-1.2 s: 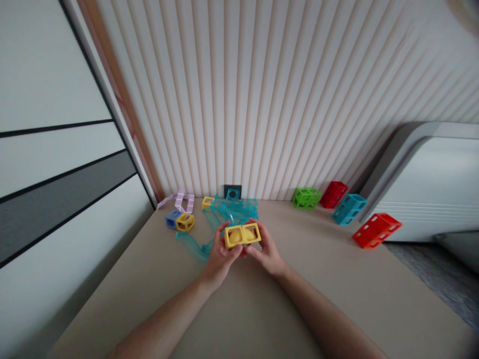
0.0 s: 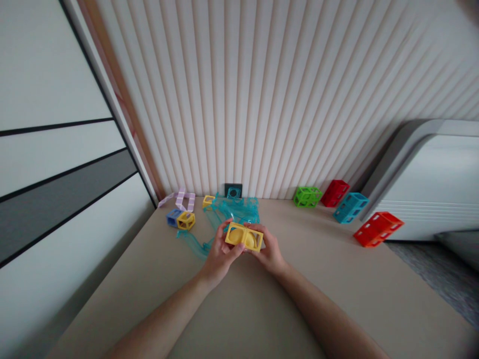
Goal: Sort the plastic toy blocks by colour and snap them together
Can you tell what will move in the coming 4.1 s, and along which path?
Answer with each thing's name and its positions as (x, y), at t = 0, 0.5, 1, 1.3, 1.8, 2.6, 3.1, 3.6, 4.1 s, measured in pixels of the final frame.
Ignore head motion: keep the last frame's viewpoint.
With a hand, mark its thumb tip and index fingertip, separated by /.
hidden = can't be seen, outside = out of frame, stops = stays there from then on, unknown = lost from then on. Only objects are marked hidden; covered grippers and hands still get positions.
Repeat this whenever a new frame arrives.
yellow cube block: (236, 234) (236, 229) (242, 229) (242, 228) (242, 232) (246, 232) (238, 237) stops
left hand: (243, 242)/(232, 220) (240, 241)/(226, 220) (242, 241)/(235, 219) (242, 240)/(234, 220) (243, 244)/(235, 223) (228, 230)/(231, 217) (189, 218)/(183, 213) (189, 221)/(188, 215) (189, 218)/(188, 217)
right hand: (244, 249)/(248, 230) (249, 250)/(252, 221) (253, 237)/(248, 223) (252, 238)/(247, 224) (249, 247)/(249, 225) (252, 243)/(254, 226) (246, 249)/(247, 231) stops

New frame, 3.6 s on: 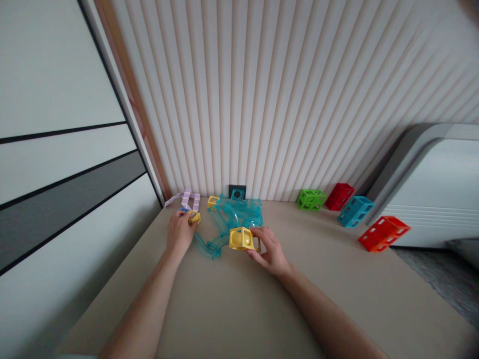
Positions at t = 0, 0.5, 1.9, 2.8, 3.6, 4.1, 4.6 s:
blue cube block: (183, 210) hidden (185, 211) (188, 211) (194, 210) (194, 209) hidden
left hand: (194, 221)/(192, 215) (194, 217)/(192, 216) (192, 218)/(193, 218) (194, 220)/(197, 219) (197, 219)/(198, 220) (200, 217)/(198, 217) (198, 217)/(202, 215)

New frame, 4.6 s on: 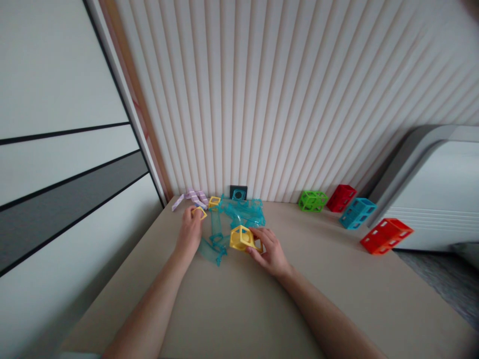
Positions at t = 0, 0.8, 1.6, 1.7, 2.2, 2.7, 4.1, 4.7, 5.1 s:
yellow cube block: (240, 237) (242, 234) (249, 225) (251, 224) (250, 227) (248, 232) (243, 222) stops
yellow cube block: (257, 244) (258, 242) (259, 240) (261, 238) (261, 239) (260, 241) (259, 223) stops
yellow cube block: (200, 213) (204, 215) (216, 218) (223, 225) (238, 243) (236, 244) (243, 242) (244, 243) (245, 245)
left hand: (200, 217)/(204, 216) (207, 214)/(203, 207) (220, 221)/(214, 209) (227, 228)/(220, 212) (242, 246)/(235, 217) (241, 242)/(240, 223) (239, 234)/(240, 224) (239, 234)/(243, 223) (239, 236)/(242, 229)
right hand: (248, 248)/(247, 231) (249, 243)/(249, 228) (259, 232)/(254, 225) (261, 229)/(256, 224) (259, 232)/(255, 226) (256, 236)/(253, 226) (251, 234)/(243, 234) stops

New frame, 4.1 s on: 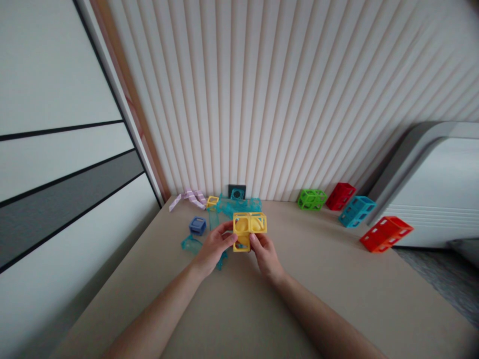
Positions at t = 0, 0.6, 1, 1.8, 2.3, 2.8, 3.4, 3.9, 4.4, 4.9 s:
yellow cube block: (242, 222) (244, 224) (243, 225) (241, 222) (239, 222) (241, 223) (242, 224) (242, 223) (243, 224) (254, 222)
yellow cube block: (258, 223) (262, 225) (260, 225) (257, 223) (256, 222) (258, 221) (257, 223) (258, 223) (259, 223) (271, 221)
yellow cube block: (242, 242) (243, 244) (244, 246) (239, 241) (240, 241) (242, 243) (243, 243) (242, 242) (243, 244) (253, 240)
left hand: (237, 235)/(239, 224) (237, 234)/(241, 223) (238, 237)/(241, 229) (236, 231)/(242, 225) (236, 230)/(241, 228) (237, 233)/(241, 227) (238, 234)/(242, 228) (237, 232)/(241, 227) (238, 234)/(242, 228) (218, 217)/(220, 214)
right hand: (250, 235)/(242, 234) (253, 234)/(245, 236) (252, 236)/(244, 233) (247, 239)/(240, 233) (248, 237)/(243, 231) (249, 237)/(244, 230) (249, 236)/(243, 231) (249, 238)/(242, 232) (250, 236)/(242, 231) (259, 230)/(253, 227)

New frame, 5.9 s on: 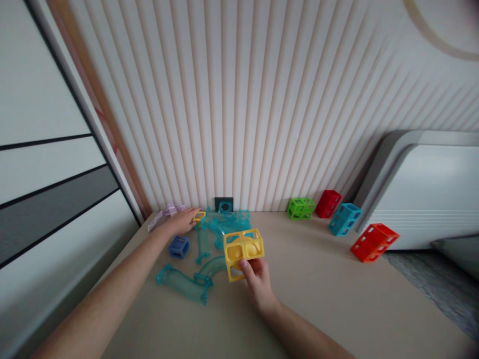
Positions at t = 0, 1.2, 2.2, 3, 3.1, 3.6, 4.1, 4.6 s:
yellow cube block: (234, 247) (232, 247) (228, 248) (223, 254) (220, 258) (192, 252) stops
yellow cube block: (253, 244) (251, 244) (247, 244) (242, 248) (239, 252) (200, 242) (205, 241) (206, 242)
yellow cube block: (236, 270) (234, 270) (232, 272) (228, 277) (225, 281) (186, 271) (192, 271) (192, 271)
left hand: (195, 222)/(202, 211) (199, 217)/(203, 217) (199, 216)/(201, 217) (194, 212)/(200, 213) (194, 212)/(201, 212) (197, 219)/(209, 213) (198, 221)/(211, 215) (197, 206)/(200, 200)
right hand: (241, 259)/(235, 254) (239, 259)/(234, 255) (236, 260)/(232, 255) (232, 265)/(227, 262) (229, 271)/(225, 263) (192, 266)/(193, 253) (195, 262)/(198, 254) (196, 262)/(200, 254)

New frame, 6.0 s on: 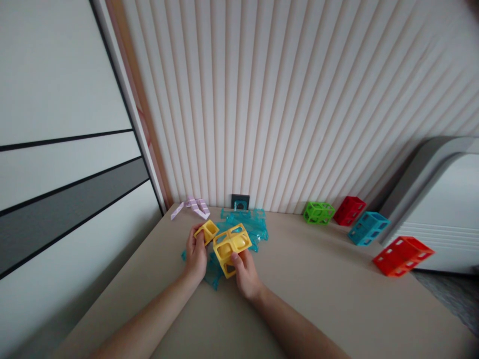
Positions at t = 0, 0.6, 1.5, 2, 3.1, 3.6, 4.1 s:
yellow cube block: (224, 247) (254, 233) (256, 241) (254, 242) (249, 243) (248, 243) hidden
yellow cube block: (240, 238) (275, 233) (276, 242) (272, 244) (266, 246) (264, 244) hidden
yellow cube block: (230, 267) (251, 254) (255, 261) (253, 263) (250, 265) (251, 265) hidden
yellow cube block: (207, 232) (212, 237) (252, 287) (255, 291) (251, 291) (253, 297) hidden
left hand: (202, 230)/(204, 228) (208, 234)/(208, 230) (245, 296)/(250, 277) (247, 294)/(257, 289) (246, 283)/(262, 282) (245, 285)/(263, 288) (238, 265)/(234, 235)
right hand: (233, 251)/(226, 245) (260, 246)/(254, 236) (265, 253)/(257, 251) (263, 249)/(246, 250) (259, 250)/(242, 255) (258, 251)/(236, 259) unknown

